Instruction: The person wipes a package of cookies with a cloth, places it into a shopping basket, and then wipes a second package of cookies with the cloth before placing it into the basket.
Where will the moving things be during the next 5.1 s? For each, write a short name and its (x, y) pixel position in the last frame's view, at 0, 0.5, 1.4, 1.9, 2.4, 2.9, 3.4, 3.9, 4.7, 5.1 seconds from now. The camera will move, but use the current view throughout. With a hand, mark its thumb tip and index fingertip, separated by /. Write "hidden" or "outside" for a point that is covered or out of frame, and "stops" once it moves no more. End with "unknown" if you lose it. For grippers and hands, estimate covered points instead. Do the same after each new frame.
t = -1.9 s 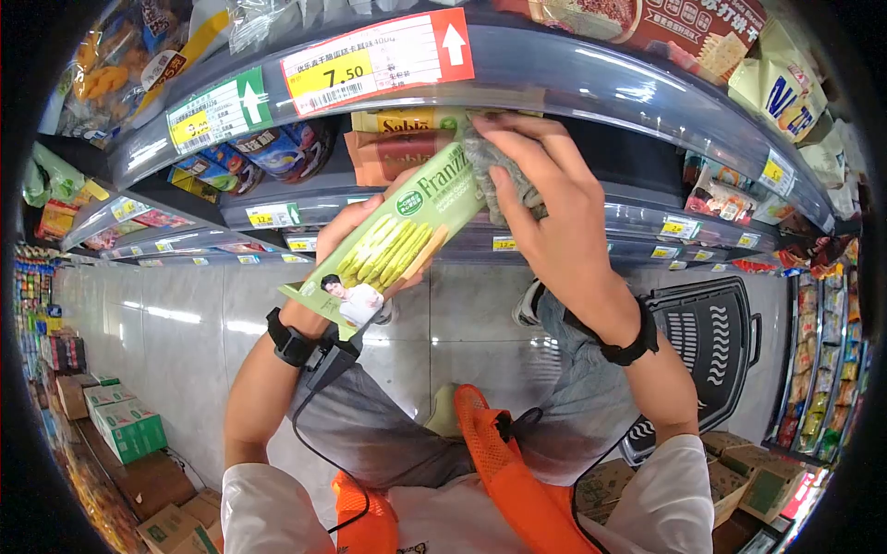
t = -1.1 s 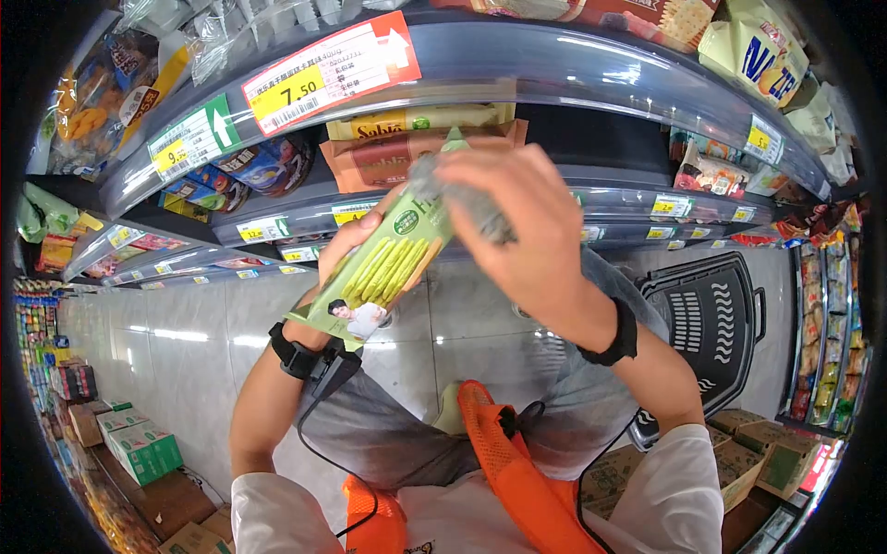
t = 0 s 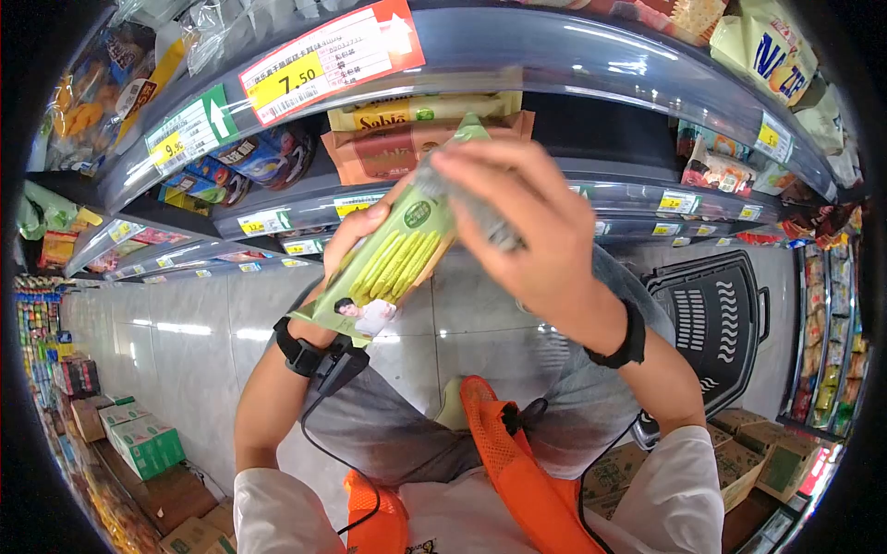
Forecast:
green Franzzi cookie package: (398, 242) (394, 225) (430, 219) (407, 218) (397, 213) (393, 215) (404, 234) (398, 219) (383, 209) (376, 208)
gray cleaning cloth: (482, 212) (488, 187) (382, 310) (417, 277) (398, 276) (418, 295) (516, 181) (408, 271) (510, 186) (416, 280)
left hand: (361, 200)/(432, 184) (358, 191)/(420, 195) (397, 181)/(462, 183) (367, 178)/(431, 171) (373, 175)/(424, 191) (363, 186)/(417, 187) (374, 188)/(437, 200) (360, 184)/(403, 192) (369, 190)/(405, 213) (364, 193)/(393, 187)
right hand: (461, 211)/(442, 165) (470, 190)/(454, 142) (381, 320)/(351, 288) (410, 292)/(379, 260) (407, 321)/(387, 311) (410, 286)/(377, 263) (499, 184)/(488, 138) (420, 293)/(393, 259) (501, 201)/(481, 154) (423, 295)/(385, 268)

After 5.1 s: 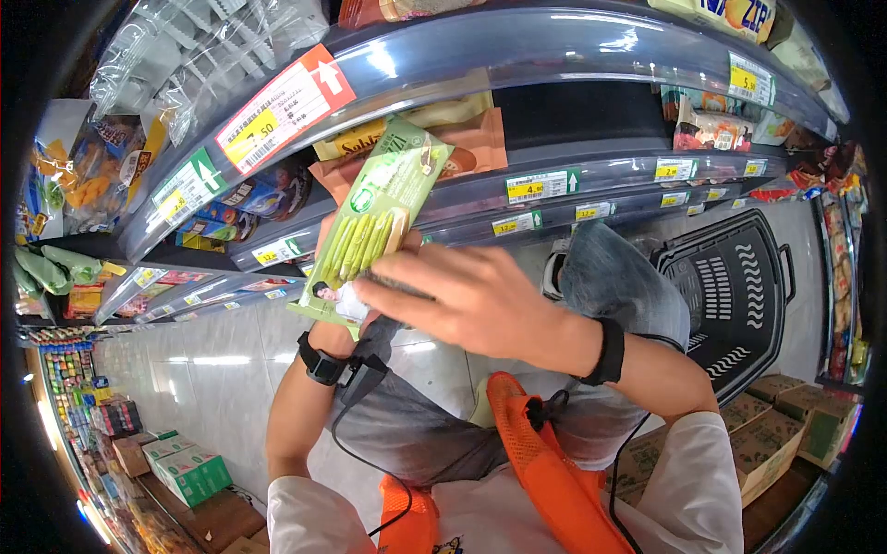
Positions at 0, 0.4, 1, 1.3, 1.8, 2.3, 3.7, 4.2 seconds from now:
green Franzzi cookie package: (367, 226) (362, 234) (375, 240) (383, 232) (420, 222) (391, 251) (422, 249) (411, 258)
gray cleaning cloth: (402, 287) (474, 190) (479, 194) (403, 304) (412, 274) (458, 207) (383, 330) (471, 177)
left hand: (355, 213)/(379, 203) (354, 217)/(381, 227) (354, 219)/(390, 227) (349, 214)/(391, 206) (393, 249)/(422, 231) (365, 219)/(407, 208) (397, 229)/(437, 236) (372, 229)/(421, 223)
right hand: (411, 300)/(371, 280) (475, 203)/(445, 163) (477, 201)/(445, 156) (419, 319)/(370, 312) (418, 294)/(378, 273) (450, 223)/(424, 202) (397, 360)/(389, 349) (476, 188)/(455, 147)

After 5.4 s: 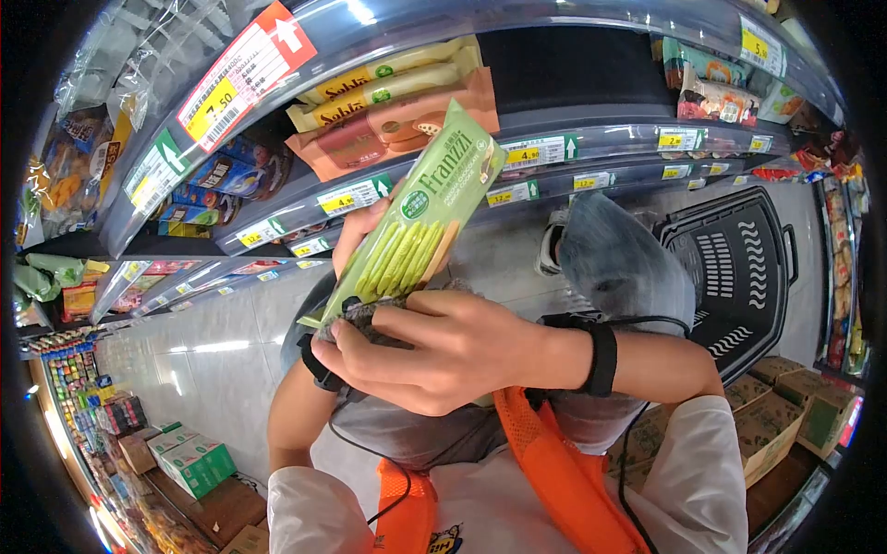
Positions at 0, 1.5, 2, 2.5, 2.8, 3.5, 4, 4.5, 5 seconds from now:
green Franzzi cookie package: (413, 229) (397, 210) (347, 235) (374, 222) (368, 231) (361, 224) (398, 222) (378, 201) (410, 233)
gray cleaning cloth: (371, 323) (389, 317) (415, 207) (352, 314) (446, 175) (477, 154) (480, 140) (402, 266) (430, 202)
left hand: (376, 195)/(428, 212) (370, 197)/(407, 178) (340, 215)/(364, 193) (354, 221)/(383, 209) (336, 211)/(378, 200) (327, 209)/(374, 212) (346, 188)/(426, 199) (355, 197)/(386, 170) (389, 210)/(429, 188)
right hand: (373, 352)/(332, 338) (383, 353)/(368, 327) (422, 220)/(367, 189) (371, 324)/(320, 328) (453, 182)/(397, 138) (469, 145)/(442, 95) (475, 137)/(454, 75) (407, 252)/(373, 236) (428, 198)/(408, 173)

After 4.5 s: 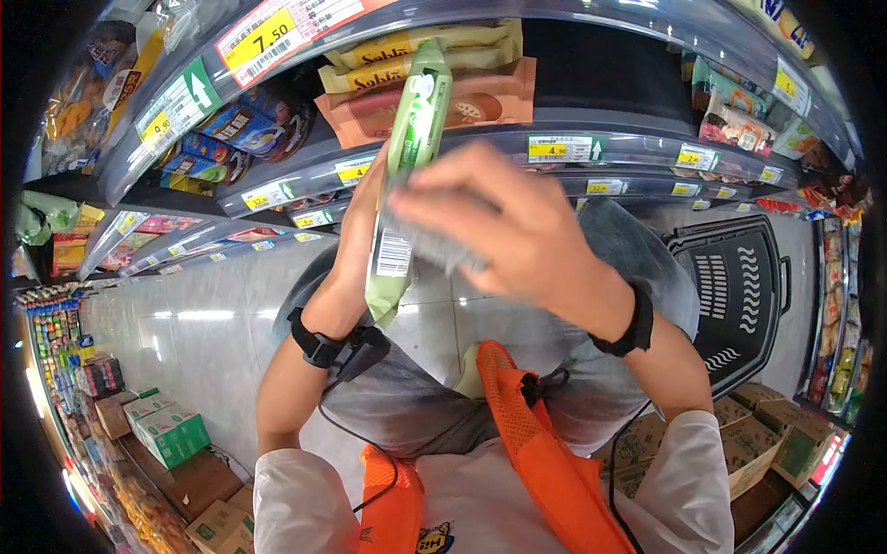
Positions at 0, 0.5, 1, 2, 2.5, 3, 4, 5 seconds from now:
green Franzzi cookie package: (406, 173) (436, 209) (426, 193) (397, 209) (399, 205) (410, 210) (395, 221) (420, 231)
gray cleaning cloth: (437, 238) (474, 177) (446, 213) (477, 177) (382, 288) (430, 362) (447, 226) (488, 166)
left hand: (385, 164)/(417, 143) (420, 182)/(459, 168) (405, 179)/(430, 178) (322, 211)/(428, 184) (355, 182)/(433, 171) (358, 186)/(446, 191) (345, 188)/(416, 170) (377, 194)/(432, 166)
right hand: (441, 225)/(412, 203) (471, 173)/(457, 144) (451, 224)/(429, 199) (460, 189)/(417, 153) (415, 307)/(376, 294) (413, 329)/(371, 323) (459, 227)/(428, 194) (489, 185)/(447, 153)

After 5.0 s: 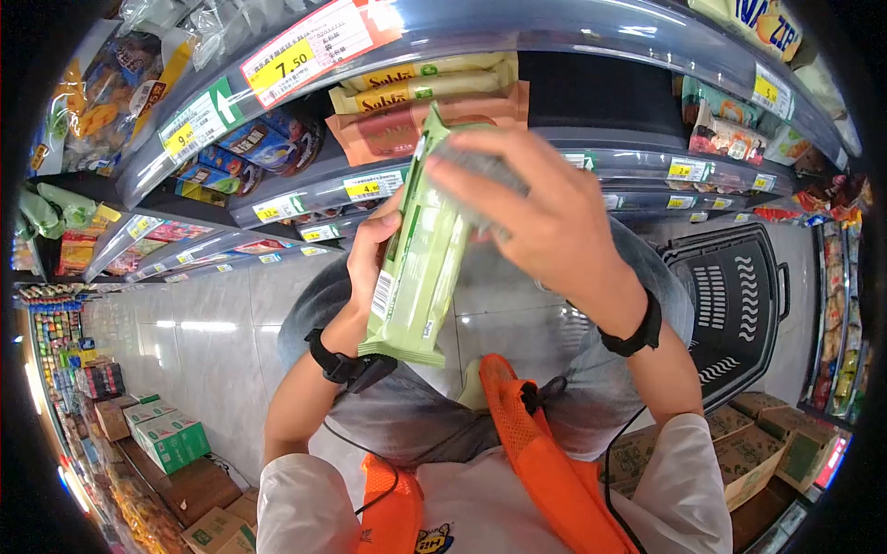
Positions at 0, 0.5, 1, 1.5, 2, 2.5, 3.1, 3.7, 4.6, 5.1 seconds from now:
green Franzzi cookie package: (423, 242) (418, 244) (435, 222) (425, 220) (416, 231) (384, 209) (402, 217) (415, 236) (405, 238) (406, 227)
gray cleaning cloth: (482, 183) (475, 193) (408, 306) (463, 215) (467, 221) (410, 303) (417, 279) (474, 169) (445, 210) (433, 234)
left hand: (384, 207)/(434, 184) (390, 215)/(443, 194) (407, 204)/(444, 174) (383, 208)/(411, 166) (378, 192)/(416, 179) (345, 172)/(397, 180) (372, 189)/(412, 193) (386, 187)/(423, 194) (370, 186)/(410, 180) (367, 196)/(411, 177)
right hand: (484, 200)/(446, 171) (472, 207)/(442, 179) (402, 351)/(373, 345) (457, 230)/(433, 208) (460, 214)/(436, 185) (403, 336)/(365, 329) (423, 297)/(393, 280) (465, 201)/(433, 151) (443, 227)/(404, 176) (430, 252)/(396, 223)

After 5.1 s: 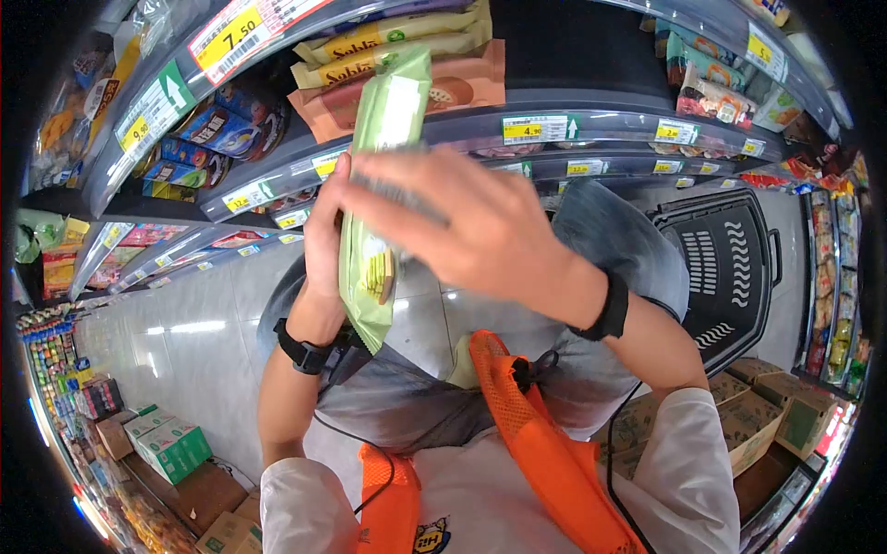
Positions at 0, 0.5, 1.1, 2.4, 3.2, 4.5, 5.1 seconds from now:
green Franzzi cookie package: (377, 201) (393, 195) (620, 240) (690, 288) (656, 263) hidden hidden
gray cleaning cloth: (405, 205) (443, 126) (655, 241) (694, 303) (661, 277) hidden (592, 57)
left hand: (332, 171)/(380, 146) (341, 158)/(379, 130) (562, 252)/(553, 152) (626, 325)/(639, 324) (578, 288)/(594, 294) (477, 221)/(483, 136) (483, 217)/(499, 136)
right hand: (403, 225)/(362, 195) (439, 156)/(420, 119) (610, 255)/(656, 171) (689, 292)/(697, 275) (655, 262)/(662, 262) outside (533, 20)/outside

